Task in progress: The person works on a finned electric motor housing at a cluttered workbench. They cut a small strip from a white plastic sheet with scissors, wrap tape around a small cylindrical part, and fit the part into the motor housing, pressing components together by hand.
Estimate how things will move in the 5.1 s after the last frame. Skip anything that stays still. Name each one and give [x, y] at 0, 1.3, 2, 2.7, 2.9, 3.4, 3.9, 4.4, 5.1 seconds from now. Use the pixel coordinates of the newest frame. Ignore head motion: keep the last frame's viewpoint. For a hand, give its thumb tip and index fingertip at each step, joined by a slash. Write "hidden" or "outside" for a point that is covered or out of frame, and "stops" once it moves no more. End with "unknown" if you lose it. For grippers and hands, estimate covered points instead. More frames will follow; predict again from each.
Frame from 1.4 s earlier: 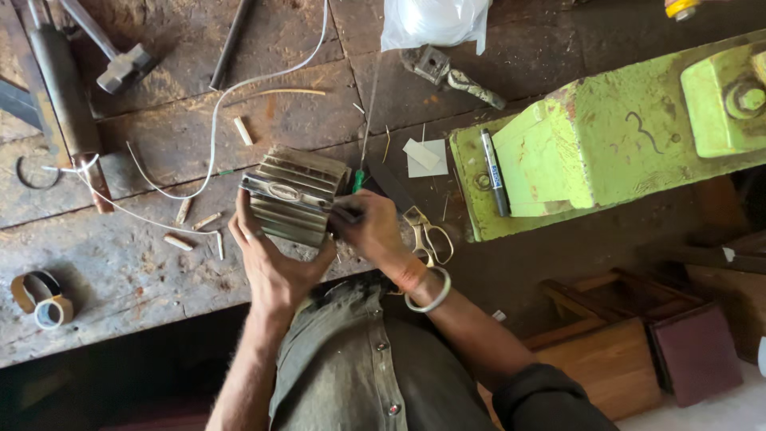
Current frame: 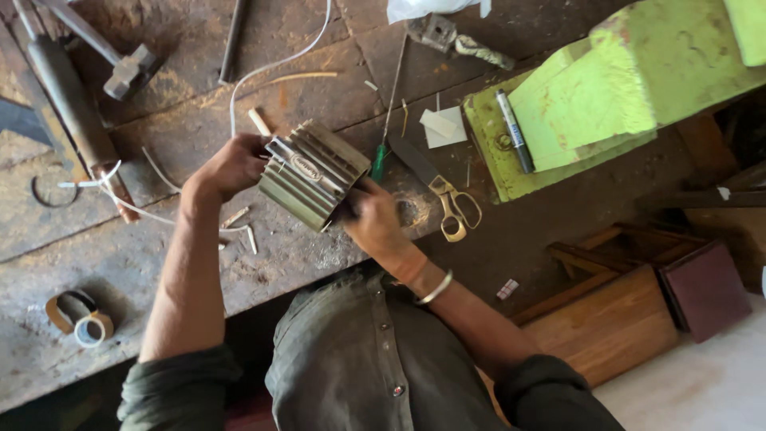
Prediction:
finned metal motor housing: [314, 175] [313, 175] [309, 196] [297, 197] [297, 196] [313, 196] [328, 194] [274, 206] [248, 209]
small white plastic strip: hidden hidden hidden hidden hidden [318, 201] hidden hidden [145, 210]
left hand: [297, 160]/[300, 137] [306, 157]/[312, 150] [292, 191]/[296, 182] [277, 191]/[293, 200] [274, 195]/[299, 202] [306, 218]/[319, 204] [307, 206]/[311, 206] [248, 195]/[254, 193] [128, 213]/[144, 207]
right hand: [334, 202]/[333, 187] [338, 207]/[334, 193] [340, 199]/[328, 193] [338, 185]/[333, 166] [342, 193]/[336, 176] [350, 188]/[347, 182] [369, 194]/[370, 174] [309, 199]/[308, 179] [269, 201]/[259, 185]

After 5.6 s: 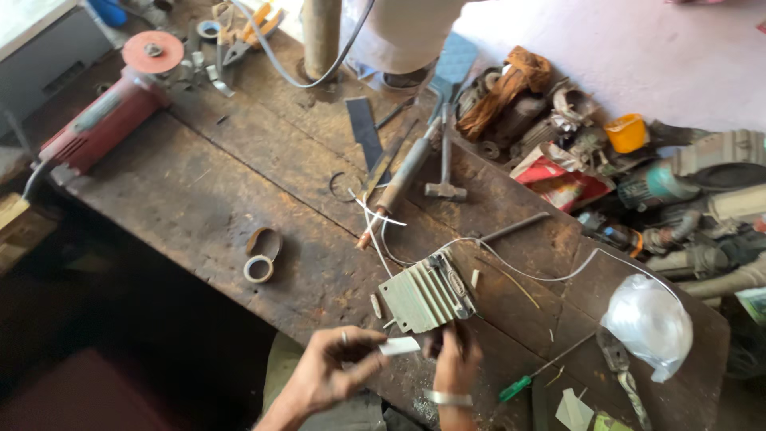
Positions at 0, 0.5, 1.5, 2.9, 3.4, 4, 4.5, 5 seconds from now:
small white plastic strip: [400, 346] [404, 368] [388, 405] [393, 404] [388, 403] [405, 381] [368, 343] [334, 340]
brass-handled scissors: [540, 409] [540, 409] [540, 409] [540, 409] [540, 409] [540, 409] [489, 427] [491, 396]
left hand: [382, 362]/[384, 342] [383, 377]/[388, 370] [378, 415]/[384, 398] [387, 396]/[384, 394] [381, 396]/[381, 398] [397, 390]/[399, 382] [363, 365]/[377, 355] [332, 374]/[341, 356]
right hand: [448, 314]/[435, 314] [397, 380]/[394, 371] [390, 416]/[392, 409] [403, 402]/[397, 394] [398, 388]/[391, 391] [482, 401]/[485, 396] outside/[499, 419] [495, 408]/[500, 391]

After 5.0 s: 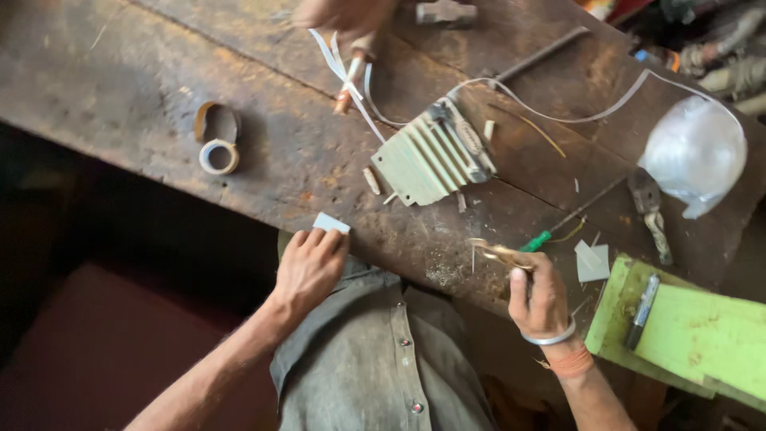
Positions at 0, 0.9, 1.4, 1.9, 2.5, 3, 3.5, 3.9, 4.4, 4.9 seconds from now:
small white plastic strip: [332, 224] [343, 230] [344, 234] [353, 240] [359, 237] [356, 236] [353, 234] [355, 239] [399, 262] [389, 278]
brass-handled scissors: [507, 257] [369, 247] [374, 239] [380, 233] [363, 229] [351, 235] [357, 231] [376, 235] [425, 257] [425, 257]
left hand: [336, 258]/[342, 239] [341, 285]/[350, 245] [344, 288]/[351, 246] [354, 271]/[356, 234] [361, 271]/[352, 230] [348, 294]/[354, 243] [350, 284]/[356, 241] [354, 263]/[361, 246] [383, 265]/[382, 256] [382, 287]/[391, 287]
right hand: [512, 268]/[517, 252] [371, 253]/[385, 248] [377, 248]/[390, 244] [380, 239]/[395, 222] [368, 228]/[380, 207] [361, 240]/[373, 230] [366, 236]/[378, 227] [378, 227]/[394, 209] [420, 253]/[419, 231] [398, 283]/[393, 275]

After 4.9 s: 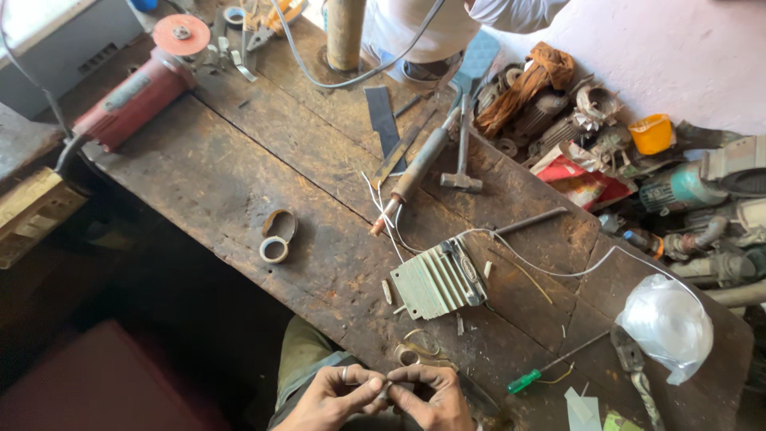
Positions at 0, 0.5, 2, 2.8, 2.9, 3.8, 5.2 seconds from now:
small white plastic strip: [387, 384] [382, 402] [389, 390] [372, 403] [371, 402] [342, 324] [338, 319]
brass-handled scissors: [433, 357] [433, 357] [433, 357] [433, 357] [433, 357] [406, 336] [368, 317]
left hand: [380, 389]/[388, 392] [374, 416]/[377, 400] [378, 398]/[381, 394] [365, 396]/[369, 396] [366, 391]/[368, 393] [344, 378]/[346, 347] [353, 363]/[355, 327]
right hand: [394, 392]/[390, 384] [383, 408]/[388, 400] [391, 395]/[389, 387] [380, 382]/[379, 390] [376, 380]/[378, 391] [413, 350]/[418, 331] [372, 327]/[381, 306]

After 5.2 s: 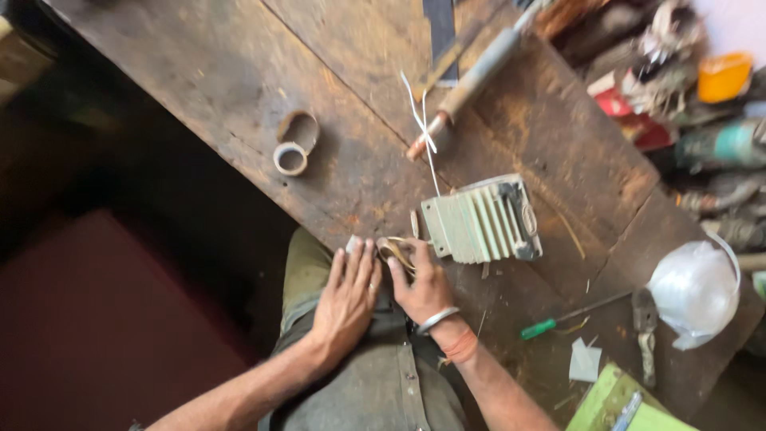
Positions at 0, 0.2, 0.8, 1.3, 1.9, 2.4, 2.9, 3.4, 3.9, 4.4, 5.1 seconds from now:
small white plastic strip: [354, 243] [358, 245] [368, 251] [377, 256] hidden hidden [370, 254] [376, 249] [362, 255] [406, 299] [464, 275]
brass-handled scissors: [396, 253] [412, 254] [414, 257] [406, 256] [386, 260] [388, 264] [388, 262] [411, 260] [478, 332] stops
left hand: [366, 289]/[372, 254] [368, 297]/[372, 262] [389, 300]/[377, 252] [382, 308]/[376, 254] [351, 303]/[367, 260] [353, 302]/[367, 264] [358, 294]/[374, 258] [373, 267]/[372, 255] [373, 265]/[368, 240] [399, 298]/[400, 286] [425, 275]/[431, 268]
right hand: [392, 257]/[404, 237] [406, 259]/[417, 239] [406, 263]/[418, 240] [399, 260]/[411, 238] [378, 263]/[389, 247] [380, 265]/[392, 252] [382, 262]/[393, 252] [401, 266]/[417, 252] [451, 307]/[474, 288] [403, 315]/[415, 293] [460, 285]/[465, 274]

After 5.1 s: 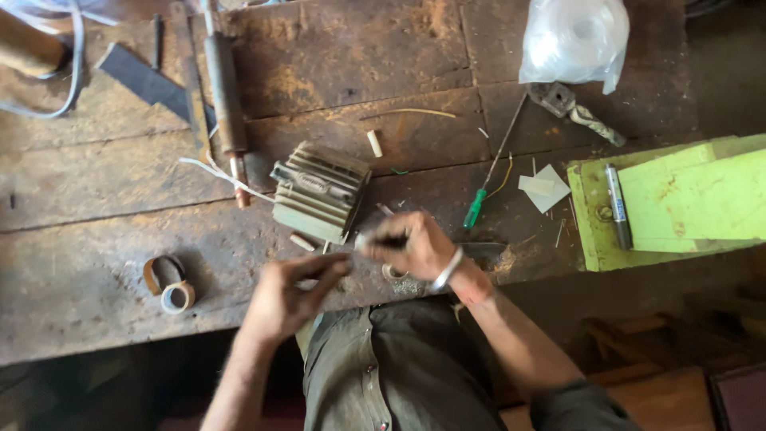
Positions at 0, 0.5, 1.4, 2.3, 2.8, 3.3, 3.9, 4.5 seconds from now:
finned metal motor housing: [321, 192] [315, 194] [320, 192] [323, 192] [322, 193] [334, 199] [420, 190] [427, 192]
small white plastic strip: [363, 243] hidden hidden hidden hidden hidden hidden [407, 207]
left hand: [335, 275]/[338, 263] [329, 214]/[315, 186] [334, 221]/[324, 187] [334, 221]/[321, 189] [336, 222]/[316, 180] [349, 223]/[323, 187] [326, 250]/[324, 229] [354, 233]/[355, 223]
right hand: [365, 254]/[365, 240] [347, 213]/[349, 204] [345, 208]/[340, 190] [356, 223]/[355, 212] [341, 220]/[334, 204] [349, 211]/[344, 190] [419, 190]/[413, 168] [472, 195]/[466, 174]

